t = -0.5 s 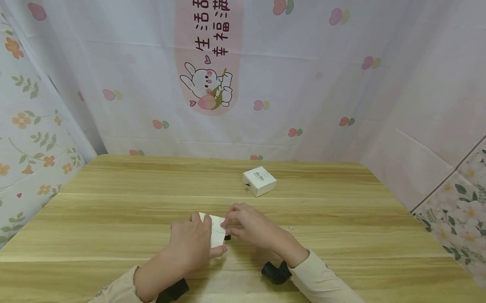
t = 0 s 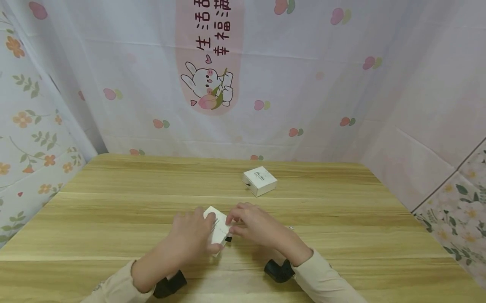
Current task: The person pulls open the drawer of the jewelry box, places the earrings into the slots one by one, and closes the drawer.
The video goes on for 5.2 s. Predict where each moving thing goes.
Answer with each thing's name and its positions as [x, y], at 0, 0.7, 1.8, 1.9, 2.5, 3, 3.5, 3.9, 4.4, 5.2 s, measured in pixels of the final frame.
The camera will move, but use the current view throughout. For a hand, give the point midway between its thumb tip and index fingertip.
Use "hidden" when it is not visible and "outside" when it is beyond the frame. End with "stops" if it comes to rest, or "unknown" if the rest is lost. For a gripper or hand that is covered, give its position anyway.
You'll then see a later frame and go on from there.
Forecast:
white jewelry box: [216, 229] [223, 224] [224, 224] [224, 224] [224, 222] [224, 220] [223, 215] [223, 212] [223, 206] [221, 196]
left hand: [217, 237] [221, 228] [219, 228] [219, 228] [219, 227] [219, 223] [219, 219] [219, 216] [219, 210] [219, 198]
right hand: [230, 230] [235, 231] [236, 235] [235, 235] [235, 233] [235, 230] [234, 225] [233, 220] [233, 214] [231, 203]

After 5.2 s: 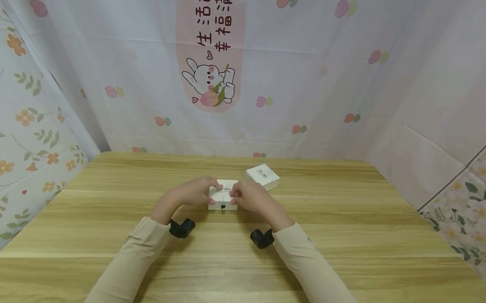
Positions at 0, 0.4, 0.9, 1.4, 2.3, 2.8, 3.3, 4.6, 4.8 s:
right hand: [233, 201] [232, 198] [232, 197] [232, 197] [232, 196] [237, 190] [254, 177] [274, 180] [275, 179]

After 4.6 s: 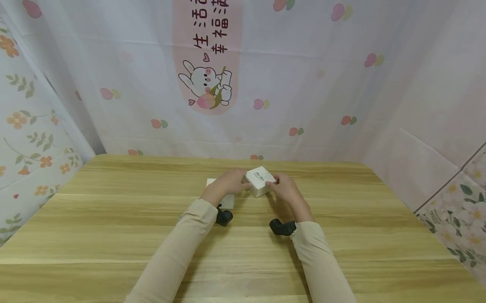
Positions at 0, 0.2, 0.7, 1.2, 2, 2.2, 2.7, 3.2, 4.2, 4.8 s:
white jewelry box: [260, 181] [260, 181] [260, 183] [262, 186] [262, 194] [263, 197] [262, 202] [261, 205] [259, 213] [257, 216]
left hand: [253, 182] [253, 181] [247, 184] [245, 185] [245, 192] [245, 193] [244, 199] [243, 203] [241, 212] [239, 217]
right hand: [271, 182] [272, 182] [273, 184] [275, 187] [276, 195] [276, 197] [277, 201] [276, 205] [275, 210] [274, 214]

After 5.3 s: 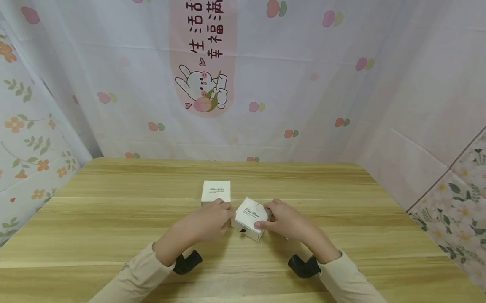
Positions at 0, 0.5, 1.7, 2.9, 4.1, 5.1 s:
white jewelry box: [251, 219] [248, 220] [245, 227] [237, 234] [233, 241] [213, 239]
left hand: [231, 221] [229, 228] [238, 228] [233, 247] [234, 242] [211, 242]
right hand: [261, 221] [257, 223] [254, 225] [241, 240] [244, 241] [225, 239]

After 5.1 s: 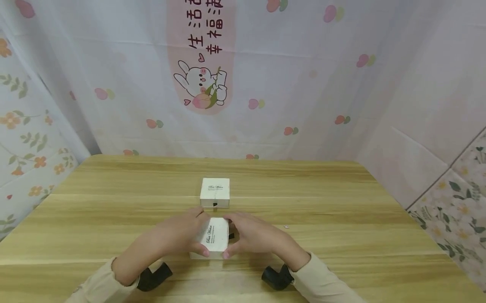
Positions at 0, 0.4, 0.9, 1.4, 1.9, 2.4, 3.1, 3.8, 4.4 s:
white jewelry box: [212, 237] [203, 236] [195, 236] stops
left hand: [210, 240] [203, 239] [195, 239] [192, 239] [192, 239] [199, 238] stops
right hand: [224, 237] [217, 236] [209, 235] [206, 235] [205, 234] [204, 235] [204, 232] [214, 234] [215, 238]

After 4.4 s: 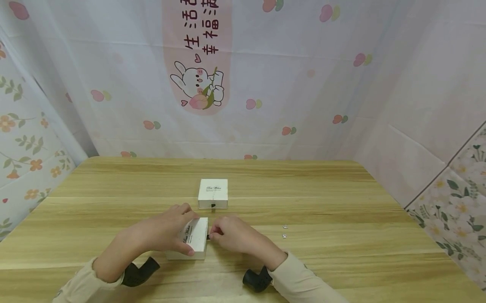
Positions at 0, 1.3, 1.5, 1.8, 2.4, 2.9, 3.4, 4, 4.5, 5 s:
right hand: [213, 240] [222, 239] [224, 239] [226, 240] [229, 240] [230, 241] [226, 228] [208, 234] [208, 238] [209, 238]

